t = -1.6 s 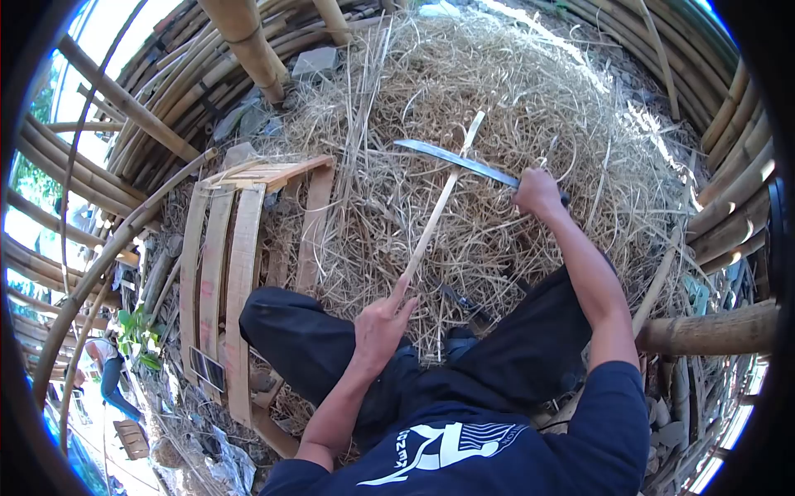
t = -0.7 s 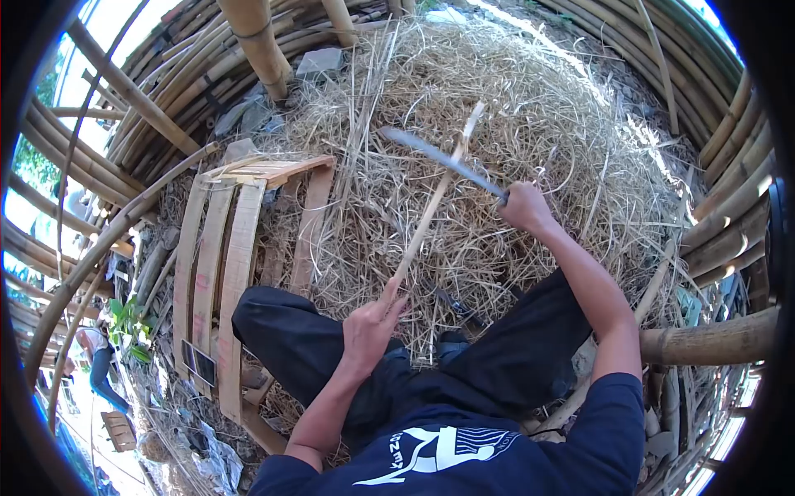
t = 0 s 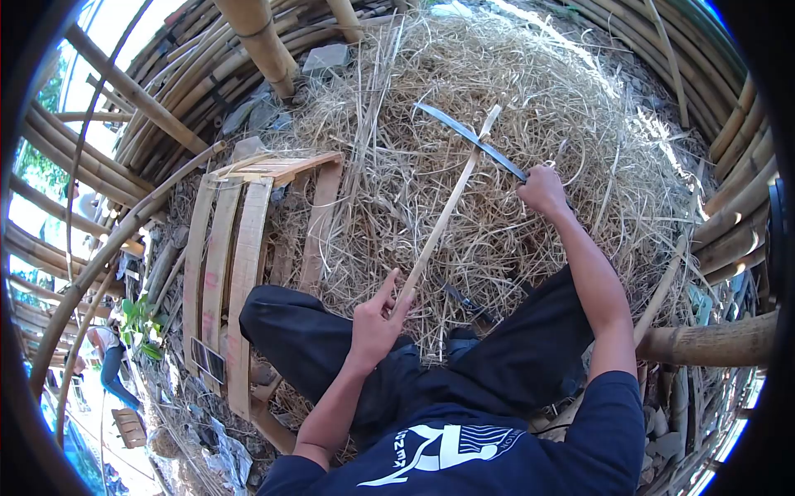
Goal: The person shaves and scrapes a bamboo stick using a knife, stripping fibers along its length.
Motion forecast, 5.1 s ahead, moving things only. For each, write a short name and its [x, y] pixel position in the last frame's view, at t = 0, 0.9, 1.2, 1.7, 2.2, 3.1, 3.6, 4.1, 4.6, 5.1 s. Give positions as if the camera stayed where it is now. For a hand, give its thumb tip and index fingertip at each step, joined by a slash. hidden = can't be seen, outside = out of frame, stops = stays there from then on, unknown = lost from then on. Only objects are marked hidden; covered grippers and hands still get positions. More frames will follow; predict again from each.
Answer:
long knife with black handle: [482, 145] [471, 151] [467, 159] [464, 169] [467, 185] [446, 186] [439, 200] [443, 181] [426, 197] [428, 188]
thin bamboo stick: [431, 243] [422, 253] [419, 257] [421, 256] [411, 268] [384, 269] [378, 280] [385, 262] [390, 250] [383, 265]
left hand: [410, 300]/[396, 273] [419, 262]/[421, 276] [417, 261]/[421, 278] [419, 262]/[429, 272] [408, 272]/[420, 277] [383, 288]/[373, 297] [379, 296]/[366, 303] [382, 283]/[379, 268] [391, 291]/[380, 254] [382, 282]/[369, 302]
right hand: [525, 186]/[531, 184] [513, 188]/[518, 184] [509, 191]/[515, 186] [508, 200]/[516, 196] [508, 220]/[522, 214] [490, 221]/[507, 219] [485, 224]/[500, 218] [483, 220]/[501, 218] [480, 221]/[490, 215] [486, 216]/[491, 210]

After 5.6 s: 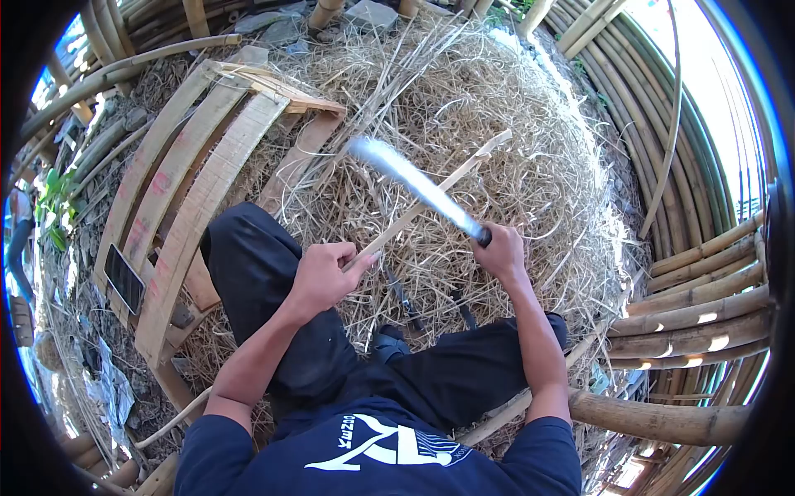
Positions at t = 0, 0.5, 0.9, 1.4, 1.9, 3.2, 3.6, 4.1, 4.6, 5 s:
long knife with black handle: [429, 191] [414, 215] [427, 195] [418, 212] [449, 185] [455, 181] [490, 159] [434, 180] [494, 148] [431, 208]
left hand: [372, 258]/[341, 272] [366, 256]/[342, 271] [361, 252]/[340, 268] [362, 257]/[345, 271] [356, 263]/[345, 276] [350, 269]/[337, 279] [359, 261]/[358, 266] [356, 256]/[346, 268] [357, 263]/[345, 272] [363, 266]/[349, 273]
right hand: [476, 238]/[482, 235] [475, 237]/[479, 233] [481, 233]/[486, 229] [482, 232]/[486, 227] [492, 221]/[499, 218] [495, 224]/[500, 220] [502, 219]/[508, 222] [482, 225]/[489, 219] [505, 212]/[509, 218] [492, 224]/[495, 224]

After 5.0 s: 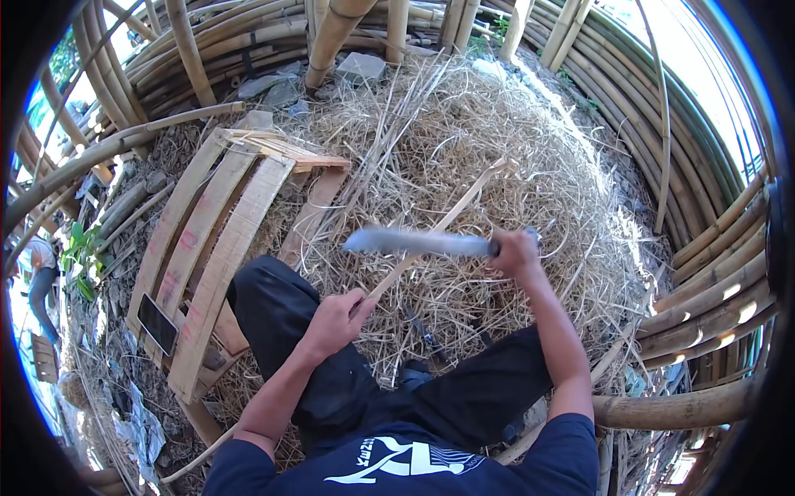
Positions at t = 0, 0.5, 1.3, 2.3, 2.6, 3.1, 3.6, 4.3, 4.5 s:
long knife with black handle: [435, 243] [427, 235] [509, 213] [507, 217] [509, 226] [496, 223] [476, 229] [472, 219] [453, 231]
thin bamboo stick: [384, 284] [383, 280] [380, 272] [439, 297] [430, 312] [431, 288] [423, 298] [411, 289] [425, 299]
left hand: [373, 301]/[362, 308] [368, 300]/[357, 308] [363, 295]/[357, 308] [429, 298]/[421, 311] [387, 361]/[382, 370] [394, 354]/[391, 357] [412, 330]/[410, 331] [408, 300]/[409, 320] [421, 308]/[422, 325]
right hand: [494, 249]/[497, 249] [490, 252]/[490, 250] [495, 246]/[502, 251] [467, 252]/[465, 263] [474, 248]/[471, 264] [465, 248]/[458, 260] [444, 259]/[444, 271] [451, 254]/[452, 271] [435, 273]/[439, 285]

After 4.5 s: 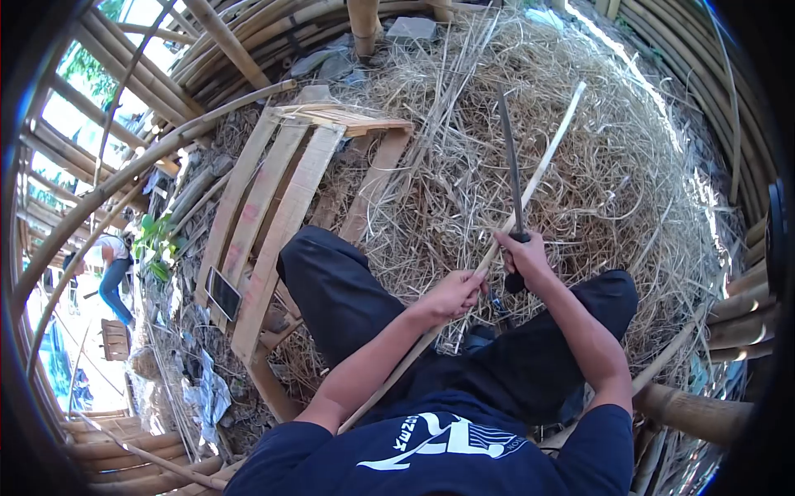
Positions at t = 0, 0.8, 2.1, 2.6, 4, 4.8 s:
long knife with black handle: [514, 186] [480, 226] [526, 202] [500, 229] [502, 226] [489, 242]
left hand: [480, 270]/[482, 288] [473, 270]/[476, 274] [474, 285]/[478, 291] [477, 286]/[481, 293] [472, 290]/[473, 296] [478, 293]/[479, 300]
right hand: [496, 232]/[501, 246] [516, 275]/[527, 271] [554, 253]/[555, 255] [545, 264]/[545, 263] [552, 253]/[554, 250] [550, 258]/[551, 252]

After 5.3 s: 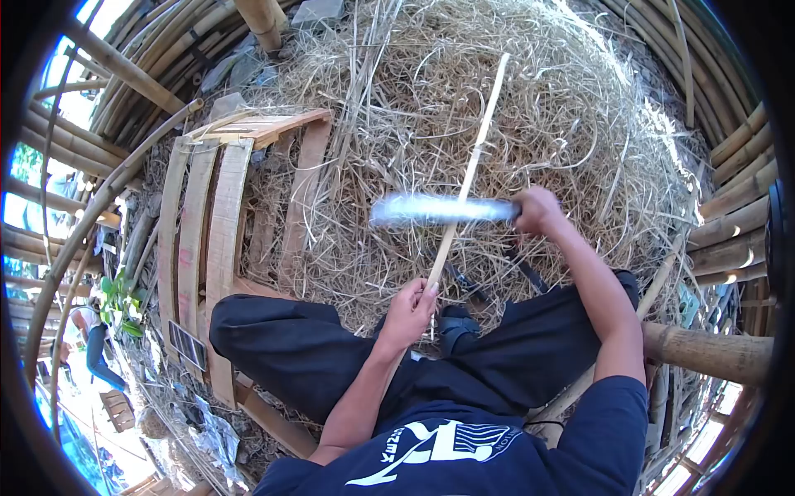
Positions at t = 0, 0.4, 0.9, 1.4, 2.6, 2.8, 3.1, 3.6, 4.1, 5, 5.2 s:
long knife with black handle: [450, 210] [448, 218] [447, 199] [538, 140] [515, 133] [519, 198] [412, 242] [415, 254] [443, 216] [424, 256] [426, 256]
thin bamboo stick: [442, 252] [445, 252] [441, 245] [442, 233] [462, 238] [443, 239] [439, 234] [434, 241] [434, 252] [432, 238] [433, 237]
left hand: [436, 288]/[437, 295] [437, 288]/[438, 294] [429, 295]/[431, 302] [431, 289]/[434, 294] [423, 317]/[431, 321] [428, 292]/[435, 287] [426, 290]/[427, 292] [424, 291]/[419, 289] [423, 296]/[419, 293] [420, 286]/[418, 281] [421, 286]/[419, 282]
right hand: [521, 216]/[517, 209] [520, 215]/[517, 209] [515, 204]/[513, 198] [520, 166]/[523, 183] [494, 168]/[502, 189] [487, 200]/[503, 208] [482, 271]/[483, 258] [494, 271]/[497, 263] [505, 250]/[506, 244] [498, 258]/[494, 246] [498, 255]/[494, 243]

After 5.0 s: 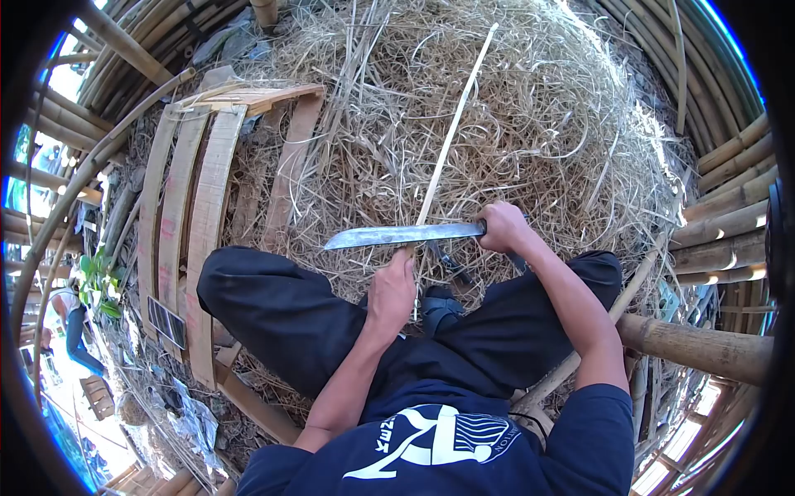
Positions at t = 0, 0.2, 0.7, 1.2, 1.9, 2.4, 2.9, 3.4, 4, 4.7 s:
long knife with black handle: [412, 233] [414, 233] [465, 156] [441, 177] [412, 234] [408, 245] [570, 129] [472, 128] [458, 128] [434, 138]
thin bamboo stick: [424, 213] [424, 213] [408, 226] [419, 224] [424, 210] [414, 219] [415, 229] [414, 220] [421, 211] [421, 211]
left hand: [410, 260]/[408, 256] [411, 261]/[408, 257] [394, 273]/[393, 267] [410, 260]/[412, 261] [416, 248]/[420, 252] [406, 261]/[412, 258] [399, 305]/[406, 300] [403, 257]/[404, 266] [320, 94]/[313, 94] [365, 214]/[362, 202]
right hand: [486, 238]/[482, 226] [486, 236]/[483, 224] [525, 197]/[525, 190] [501, 224]/[502, 215] [488, 235]/[486, 223] [482, 232]/[484, 223] [543, 165]/[543, 170] [481, 175]/[493, 191] [483, 181]/[486, 189] [469, 191]/[476, 189]

